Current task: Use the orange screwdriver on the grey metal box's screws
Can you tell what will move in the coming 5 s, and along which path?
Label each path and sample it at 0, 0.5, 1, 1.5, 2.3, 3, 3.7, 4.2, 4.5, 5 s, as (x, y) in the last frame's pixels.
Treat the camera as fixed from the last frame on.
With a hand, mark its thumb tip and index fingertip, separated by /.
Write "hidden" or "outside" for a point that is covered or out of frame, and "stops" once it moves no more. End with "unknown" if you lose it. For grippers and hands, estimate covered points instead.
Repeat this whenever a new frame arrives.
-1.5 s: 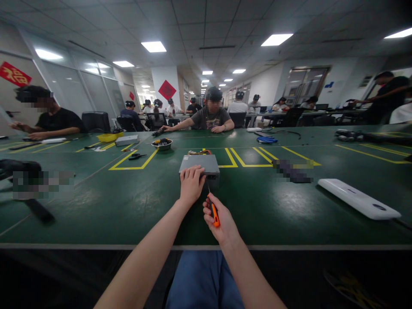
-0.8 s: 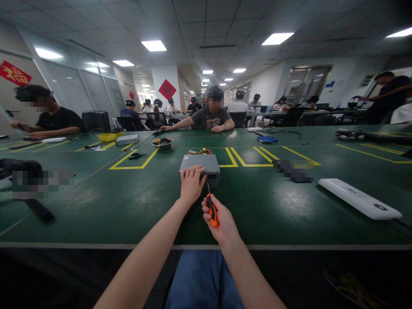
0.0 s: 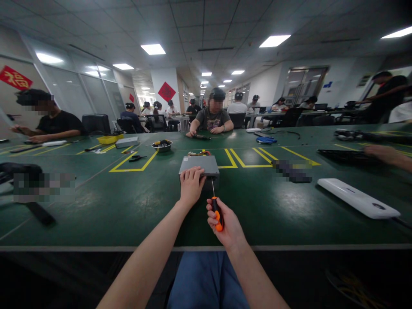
right hand: (216, 200)/(209, 201) (220, 199)/(215, 199) (221, 199)/(215, 197) (219, 199)/(212, 197) (219, 199)/(217, 200) (220, 199)/(213, 197) (220, 199)/(219, 200) stops

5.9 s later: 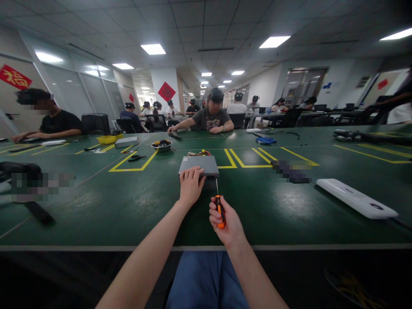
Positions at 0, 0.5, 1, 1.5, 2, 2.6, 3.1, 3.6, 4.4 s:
orange and black screwdriver: (219, 207) (212, 208) stops
right hand: (218, 197)/(215, 199) (211, 197)/(206, 201) (206, 196)/(209, 201) (209, 198)/(205, 202) (209, 197)/(204, 200) (208, 198)/(207, 203) (205, 198)/(207, 204) (207, 199)/(206, 203) (210, 199)/(204, 201)

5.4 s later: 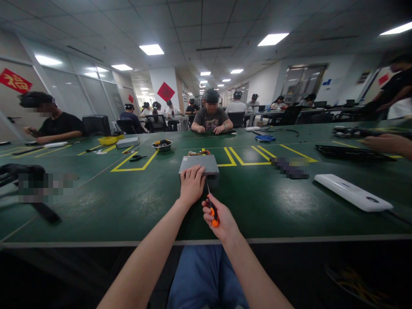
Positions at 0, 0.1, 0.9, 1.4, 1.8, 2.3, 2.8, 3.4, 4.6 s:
orange and black screwdriver: (212, 207) (212, 206) (219, 207) stops
right hand: (211, 193)/(208, 199) (211, 195)/(207, 199) (219, 196)/(214, 199) (221, 196)/(218, 197) (220, 195)/(218, 198) (222, 196)/(220, 196) (221, 196)/(219, 197) (222, 196)/(217, 196) (219, 196)/(220, 198)

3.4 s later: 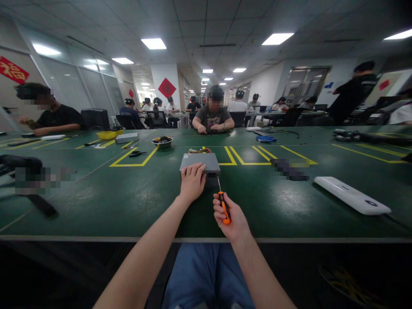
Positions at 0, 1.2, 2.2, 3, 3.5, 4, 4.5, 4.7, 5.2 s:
orange and black screwdriver: (223, 203) (222, 205) (222, 203) (215, 204) stops
right hand: (222, 195)/(218, 195) (220, 194)/(221, 197) (222, 194)/(219, 196) (214, 193)/(211, 198) (211, 193)/(212, 197) (209, 192)/(210, 197) (210, 194)/(210, 198) (212, 194)/(206, 196) (213, 194)/(206, 195)

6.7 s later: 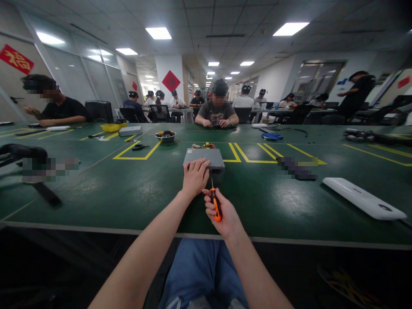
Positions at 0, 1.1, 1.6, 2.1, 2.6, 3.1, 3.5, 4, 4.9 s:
orange and black screwdriver: (214, 201) (215, 201) (215, 201) (213, 201) (221, 202) (228, 203) (228, 202) stops
right hand: (214, 188)/(208, 191) (213, 189)/(209, 192) (214, 189)/(210, 193) (214, 190)/(207, 191) (219, 191)/(218, 195) (225, 192)/(225, 196) (226, 191)/(225, 196) (225, 190)/(225, 195) (226, 192)/(222, 192)

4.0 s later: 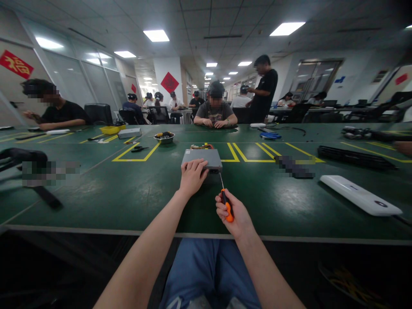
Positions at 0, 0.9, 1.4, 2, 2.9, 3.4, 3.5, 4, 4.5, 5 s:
orange and black screwdriver: (225, 201) (223, 199) (223, 200) (222, 201) (223, 201) (223, 201) (223, 200) (223, 200) (221, 202) (215, 201)
right hand: (223, 190)/(223, 195) (224, 192)/(219, 192) (223, 192)/(216, 191) (222, 191)/(218, 193) (222, 191)/(221, 192) (221, 191)/(221, 193) (222, 191)/(219, 192) (224, 191)/(217, 190) (221, 190)/(214, 194) (215, 190)/(208, 194)

